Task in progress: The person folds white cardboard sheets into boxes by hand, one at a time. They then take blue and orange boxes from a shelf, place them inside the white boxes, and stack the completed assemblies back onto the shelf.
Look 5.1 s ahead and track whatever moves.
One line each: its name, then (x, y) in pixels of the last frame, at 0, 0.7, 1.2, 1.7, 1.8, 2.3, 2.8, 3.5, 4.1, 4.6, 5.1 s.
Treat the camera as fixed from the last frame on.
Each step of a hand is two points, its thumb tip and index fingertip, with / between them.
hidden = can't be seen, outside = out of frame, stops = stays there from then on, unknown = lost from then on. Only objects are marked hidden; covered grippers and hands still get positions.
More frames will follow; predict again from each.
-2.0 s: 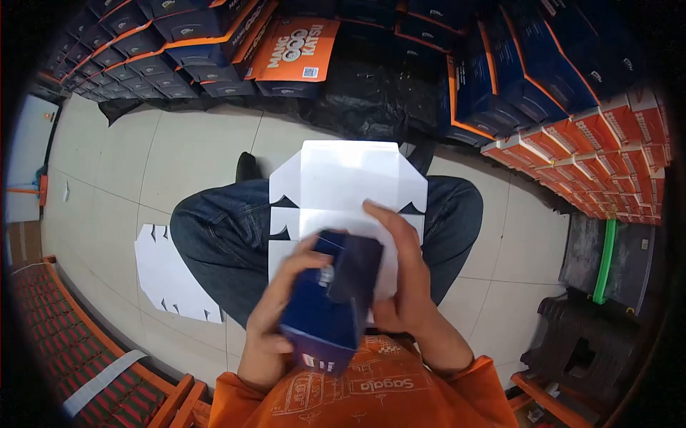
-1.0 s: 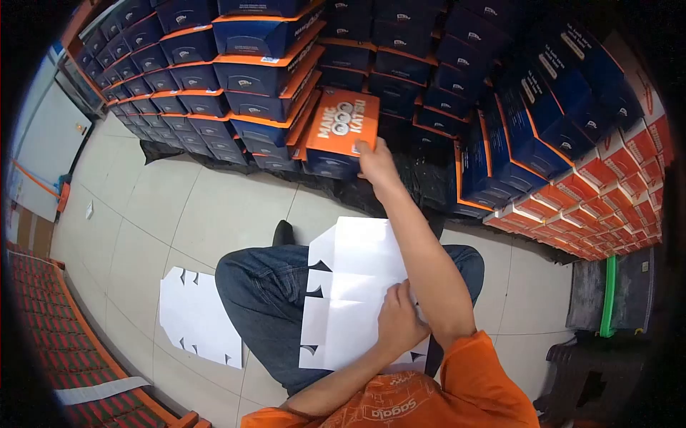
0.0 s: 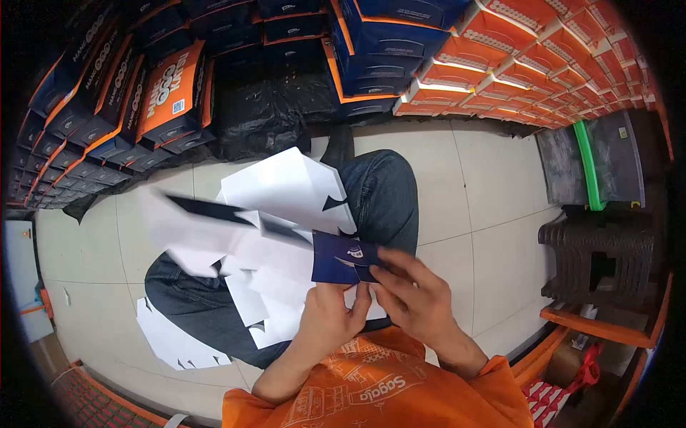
blue and orange cardboard box: (281, 248) (249, 298) (226, 293) (225, 296) (234, 279) (242, 294) (256, 283) (251, 313) (226, 278) (161, 79) (161, 79)
blue and orange cardboard box: hidden hidden hidden hidden (242, 221) (242, 221) (242, 221) (242, 221) (242, 221) (242, 221) (254, 254)
left hand: (369, 288)/(351, 262) (259, 330)/(254, 335) (289, 352)/(286, 330) (274, 340)/(283, 321) (246, 321)/(242, 300) (258, 303)/(256, 282) (290, 294)/(270, 263) (268, 368)/(259, 274) (189, 269)/(217, 219) (349, 261)/(321, 237) (280, 274)/(279, 256)
right hand: (378, 291)/(383, 275) (301, 341)/(284, 303) (301, 334)/(294, 286) (292, 320)/(263, 302) (287, 338)/(258, 332) (284, 312)/(268, 296) (303, 296)/(264, 254) (269, 361)/(248, 318) (255, 314)/(250, 256) (177, 82)/(206, 71) (352, 357)/(353, 318)

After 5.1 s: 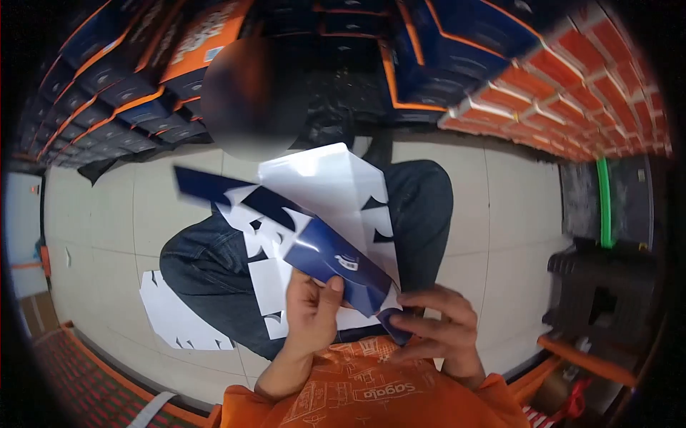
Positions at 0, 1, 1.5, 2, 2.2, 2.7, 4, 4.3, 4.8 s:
blue and orange cardboard box: (305, 246) (338, 253) (333, 256) (328, 259) (326, 260) (263, 286) (263, 302) (223, 288) (191, 29)
left hand: (330, 270)/(328, 250) (297, 326)/(290, 317) unknown
right hand: (384, 358)/(393, 320) (337, 312)/(333, 266) unknown

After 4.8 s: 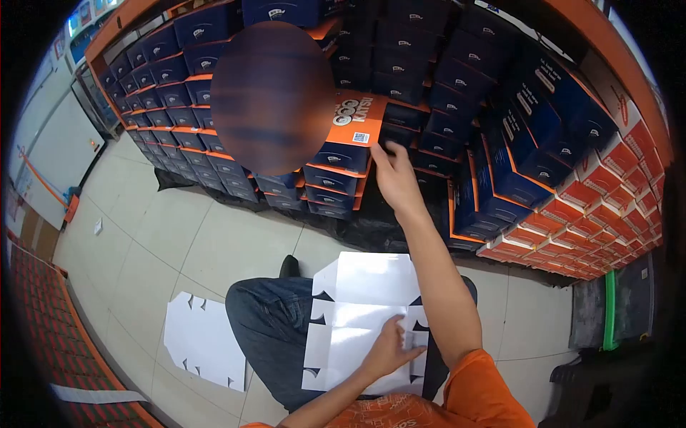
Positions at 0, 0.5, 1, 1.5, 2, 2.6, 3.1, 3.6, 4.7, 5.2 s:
blue and orange cardboard box: (364, 321) (372, 324) (382, 341) (389, 310) (376, 340) (379, 335) (378, 322) (371, 335) (378, 342) (370, 349)
left hand: (422, 346)/(404, 319) (402, 349)/(401, 354) (377, 336)/(384, 335) (418, 364)/(418, 345) (363, 362)/(354, 366) (372, 377)/(373, 371) (374, 353)/(373, 341) (379, 344)/(376, 324) (364, 377)/(370, 311) (339, 349)/(383, 306)
right hand: (375, 149)/(388, 150) (402, 359)/(419, 341) (425, 367)/(439, 351) (416, 362)/(430, 355) (392, 369)/(398, 336) (417, 374)/(421, 351) (391, 375)/(388, 359) (395, 353)/(398, 336) (402, 378)/(391, 332) (392, 338)/(404, 316)

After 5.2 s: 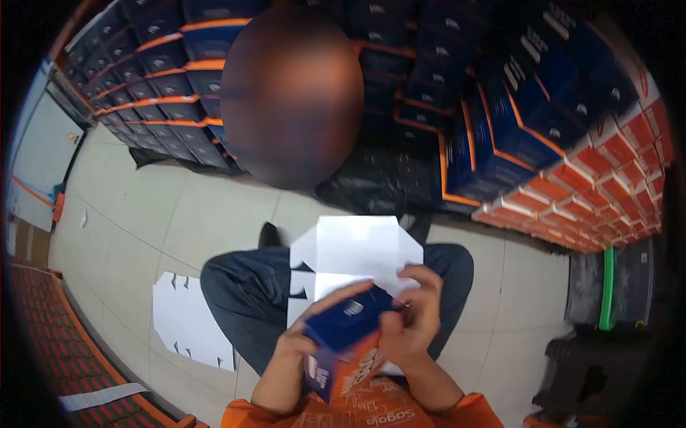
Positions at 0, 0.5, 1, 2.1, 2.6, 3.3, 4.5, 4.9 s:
blue and orange cardboard box: (348, 337) (331, 52) (314, 55) stops
blue and orange cardboard box: (356, 257) (356, 257) (344, 292) (319, 356) (285, 354) (318, 335) (341, 307) (362, 307)
left hand: (306, 344)/(363, 283) (431, 324)/(408, 287) (358, 324)/(369, 326) (316, 351)/(314, 352) (318, 369)/(320, 364) (337, 373)/(338, 371) (351, 319)/(346, 297) (268, 362)/(280, 322)
right hand: (371, 329)/(386, 298) (352, 49)/(355, 61) (420, 341)/(422, 325) (374, 377)/(351, 347) (341, 384)/(335, 356) (361, 366)/(356, 354) (376, 338)/(364, 306) (411, 313)/(408, 280)

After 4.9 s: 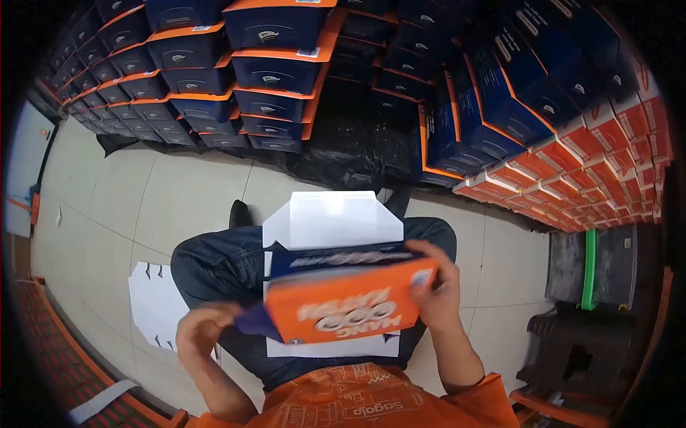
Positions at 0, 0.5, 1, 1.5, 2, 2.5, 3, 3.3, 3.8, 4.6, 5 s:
blue and orange cardboard box: (343, 294) (342, 345) (288, 359) outside outside stops
blue and orange cardboard box: (334, 223) (334, 223) (334, 223) (334, 223) (332, 275) (331, 274) (347, 237) (345, 269) (320, 307) (317, 274) (310, 299)
left hand: (246, 358)/(254, 314) (338, 387)/(329, 284) (222, 293)/(301, 266) (409, 315)/(382, 277) (370, 318)/(363, 325) (340, 315)/(350, 310) (382, 366)/(377, 328) (324, 345)/(325, 339) (299, 381)/(303, 352) (295, 317)/(301, 305) (311, 305)/(312, 282)
right hand: (397, 297)/(391, 260) (349, 374)/(329, 313) (324, 363)/(334, 298) outside (385, 276)/(398, 268) (385, 355)/(399, 330) (384, 340)/(400, 304) (353, 335)/(358, 310) (347, 357)/(351, 284) (334, 349)/(337, 326) (337, 321)/(334, 305)

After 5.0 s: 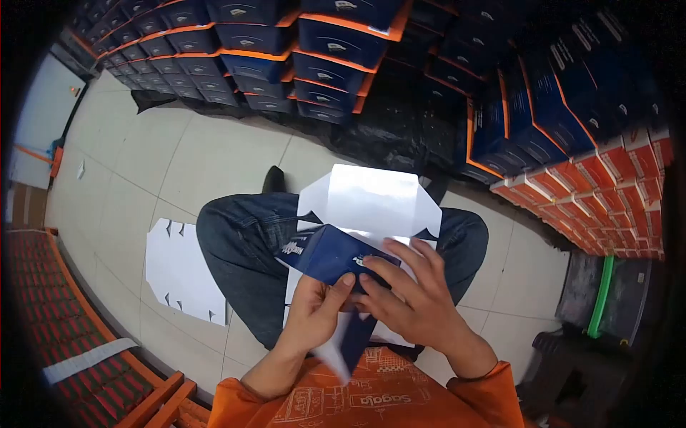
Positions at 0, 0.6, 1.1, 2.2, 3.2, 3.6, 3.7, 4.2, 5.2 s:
blue and orange cardboard box: (341, 273) (344, 272) (358, 300) outside outside stops
blue and orange cardboard box: (370, 203) (370, 203) (370, 203) (370, 203) (339, 221) (398, 236) (395, 247) (375, 264) (364, 274)
left hand: (348, 276)/(351, 253) (368, 289)/(370, 258) (330, 330)/(361, 245) (428, 291)/(406, 249) (409, 285)/(399, 250) (370, 310)/(358, 314) (354, 304)/(340, 316) (341, 308)/(331, 315) (362, 336)/(368, 322)
right hand: (373, 297)/(371, 279) (371, 311)/(356, 255) (373, 297)/(378, 259) unknown

